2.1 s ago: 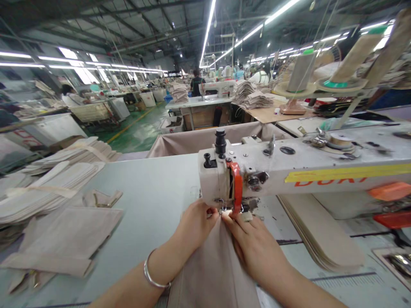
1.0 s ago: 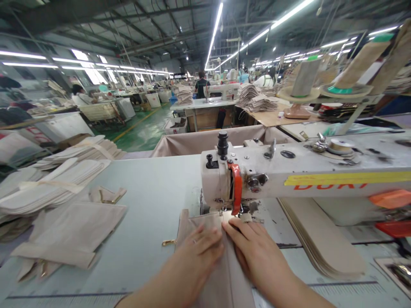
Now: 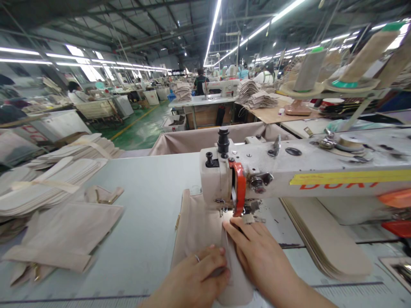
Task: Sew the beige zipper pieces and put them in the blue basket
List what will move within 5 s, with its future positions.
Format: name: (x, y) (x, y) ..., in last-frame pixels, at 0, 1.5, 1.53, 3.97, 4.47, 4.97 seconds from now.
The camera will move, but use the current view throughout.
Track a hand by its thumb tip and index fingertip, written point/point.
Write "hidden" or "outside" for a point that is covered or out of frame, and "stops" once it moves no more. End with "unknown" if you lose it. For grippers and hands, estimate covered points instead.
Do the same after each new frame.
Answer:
beige zipper piece: (199, 229) (194, 194) (194, 193) hidden hidden (188, 160)
rounded beige fabric strip: hidden hidden hidden (314, 212) (273, 236) (234, 259)
left hand: (222, 277)/(232, 276) (216, 221)/(224, 222) (216, 220)/(224, 221) unknown
right hand: (239, 240)/(224, 224) (239, 240)/(224, 222) (239, 240)/(224, 222) (322, 235)/(335, 217) unknown

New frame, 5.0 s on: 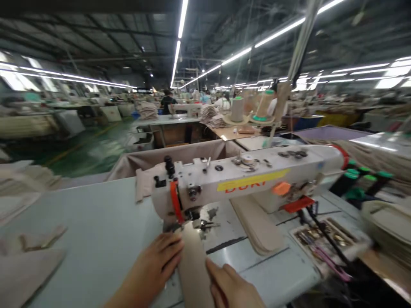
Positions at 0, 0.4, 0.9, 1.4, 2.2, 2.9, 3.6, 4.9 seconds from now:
beige zipper piece: (24, 275) (24, 275) (24, 275) outside outside (152, 272) (153, 267) (153, 267)
rounded beige fabric strip: (194, 269) (190, 275) (188, 275) (187, 276) (187, 278) (201, 293) stops
left hand: (176, 256)/(184, 246) (178, 256)/(185, 240) (179, 255)/(186, 239) (45, 270)/(56, 260) (145, 241)/(142, 241) (176, 233)/(176, 230) (175, 231)/(178, 232) (178, 271)/(188, 256)
right hand: (217, 288)/(203, 262) (212, 279)/(199, 258) (211, 277)/(199, 258) unknown

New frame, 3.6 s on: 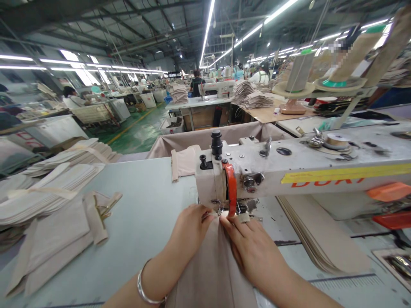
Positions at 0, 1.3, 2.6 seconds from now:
beige zipper piece: (209, 270) (205, 266) (198, 227)
rounded beige fabric strip: (244, 287) (243, 288) (233, 262)
left hand: (212, 215)/(214, 216) (216, 256)/(227, 244) (221, 269)/(231, 264)

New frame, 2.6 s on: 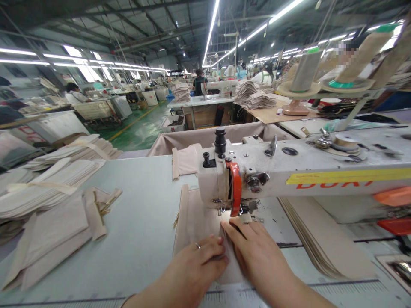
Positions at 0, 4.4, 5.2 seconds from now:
beige zipper piece: (199, 227) (194, 165) (194, 165)
beige zipper piece: (51, 233) (53, 239) (169, 276)
left hand: (221, 270)/(231, 265) (44, 227)/(57, 208) (183, 214)/(183, 218)

